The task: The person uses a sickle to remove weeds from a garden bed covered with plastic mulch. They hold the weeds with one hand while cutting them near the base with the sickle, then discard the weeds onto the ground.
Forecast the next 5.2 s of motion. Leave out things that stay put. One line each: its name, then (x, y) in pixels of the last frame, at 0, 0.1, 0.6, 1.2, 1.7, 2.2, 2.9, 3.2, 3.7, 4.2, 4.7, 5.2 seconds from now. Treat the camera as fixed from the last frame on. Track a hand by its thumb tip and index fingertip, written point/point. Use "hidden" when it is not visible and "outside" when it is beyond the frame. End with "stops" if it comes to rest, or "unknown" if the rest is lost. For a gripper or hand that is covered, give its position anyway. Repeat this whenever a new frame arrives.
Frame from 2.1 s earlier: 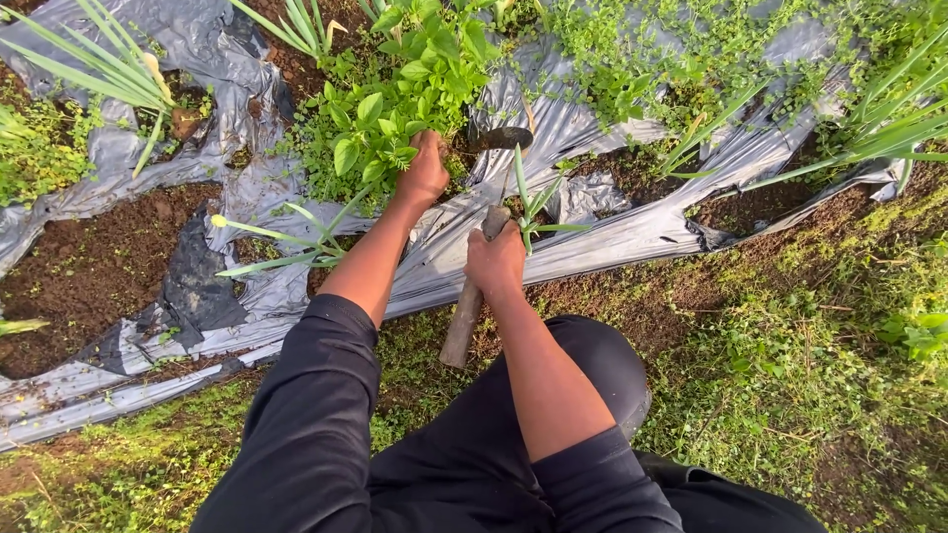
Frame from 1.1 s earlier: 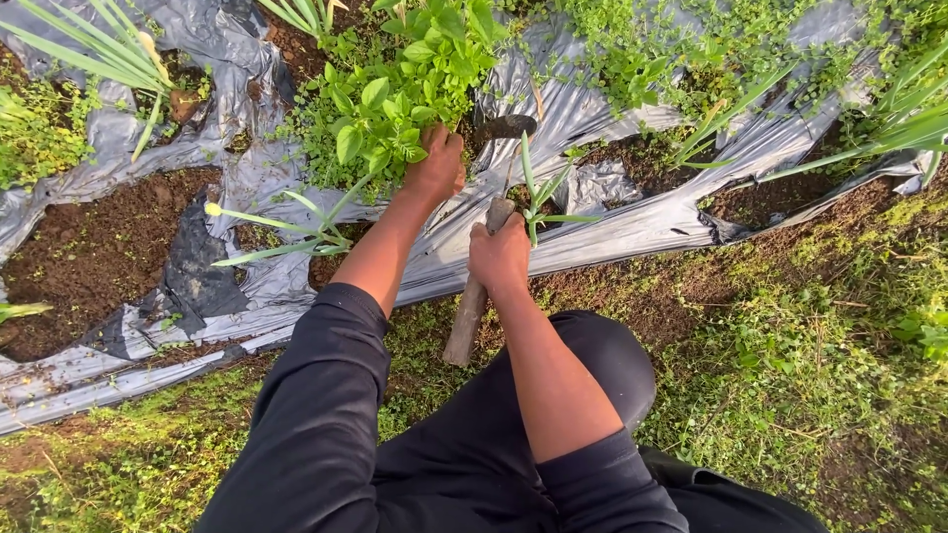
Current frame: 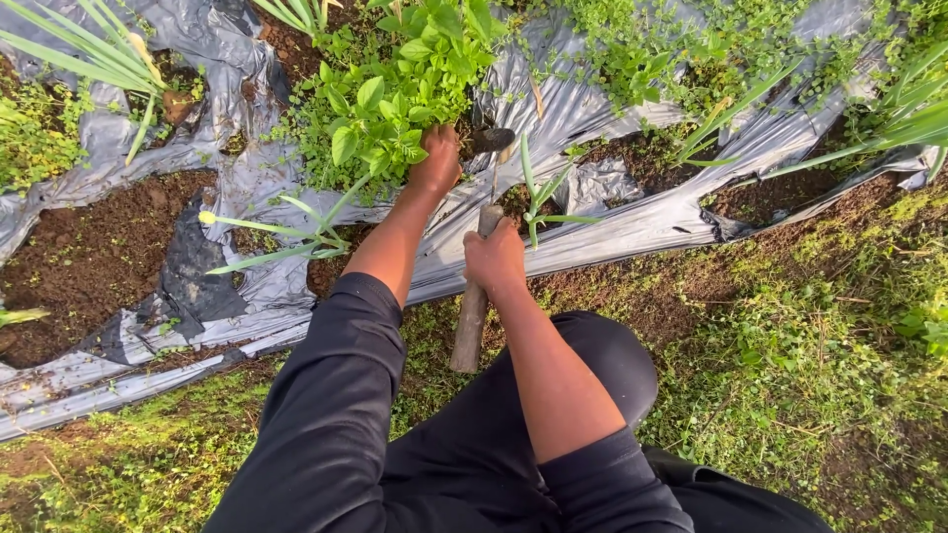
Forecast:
sickle with wooden handle: (489, 225) (486, 224) (492, 218) (492, 216) (490, 215) (489, 217) (483, 230) (481, 230) (485, 224) (490, 219) (491, 208) (493, 204)
left hand: (450, 166)/(443, 153) (450, 169)/(451, 151) (445, 146)/(446, 145) (423, 150)/(421, 141) (425, 140)/(430, 132) (446, 170)/(447, 163) (443, 177)/(441, 161) (439, 174)/(435, 160) (425, 141)/(426, 136) (434, 149)/(443, 147) (441, 146)/(452, 141) (443, 149)/(447, 133)
right hand: (464, 238)/(493, 231) (460, 241)/(485, 236) (464, 229)/(486, 232) (466, 228)/(487, 231) (465, 227)/(486, 231) (465, 230)/(486, 231) (462, 246)/(480, 243) (460, 247)/(478, 245) (461, 240)/(478, 240) (471, 231)/(489, 234) (472, 217)/(492, 222) (472, 215)/(491, 219)

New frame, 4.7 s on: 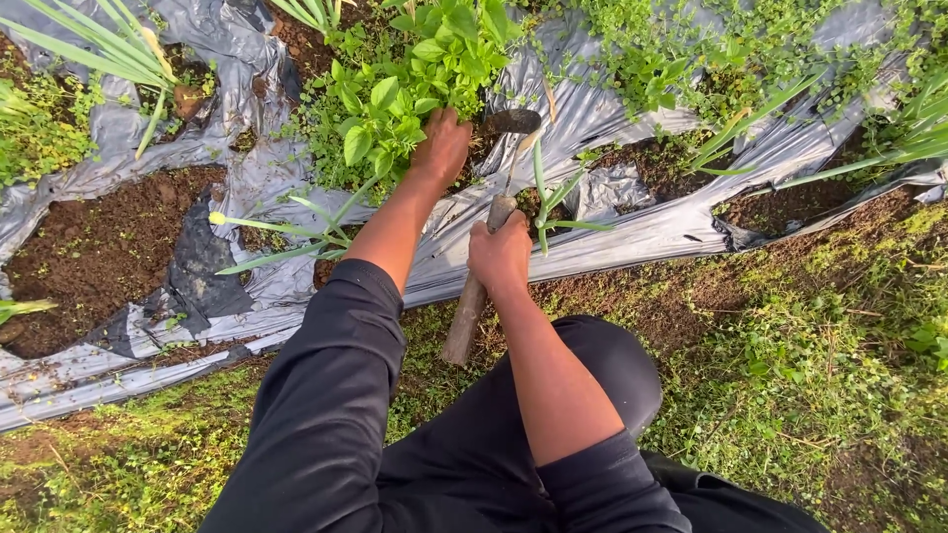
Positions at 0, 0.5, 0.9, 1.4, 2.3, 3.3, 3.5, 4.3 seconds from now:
sickle with wooden handle: (501, 213) (502, 209) (500, 211) (502, 224) (511, 231) (501, 236) (498, 239) (492, 234)
left hand: (451, 147)/(462, 143) (452, 149)/(457, 133) (442, 150)/(450, 130) (445, 172)/(451, 164) (461, 185)/(469, 169) (443, 192)/(449, 157) (442, 178)/(447, 161) (440, 187)/(442, 160)
right hand: (481, 222)/(501, 226) (481, 220)/(500, 224) (482, 221)/(499, 227) (479, 237)/(497, 242) (492, 245)/(507, 247) (482, 254)/(498, 255) (481, 255)/(496, 258) (476, 253)/(489, 253)

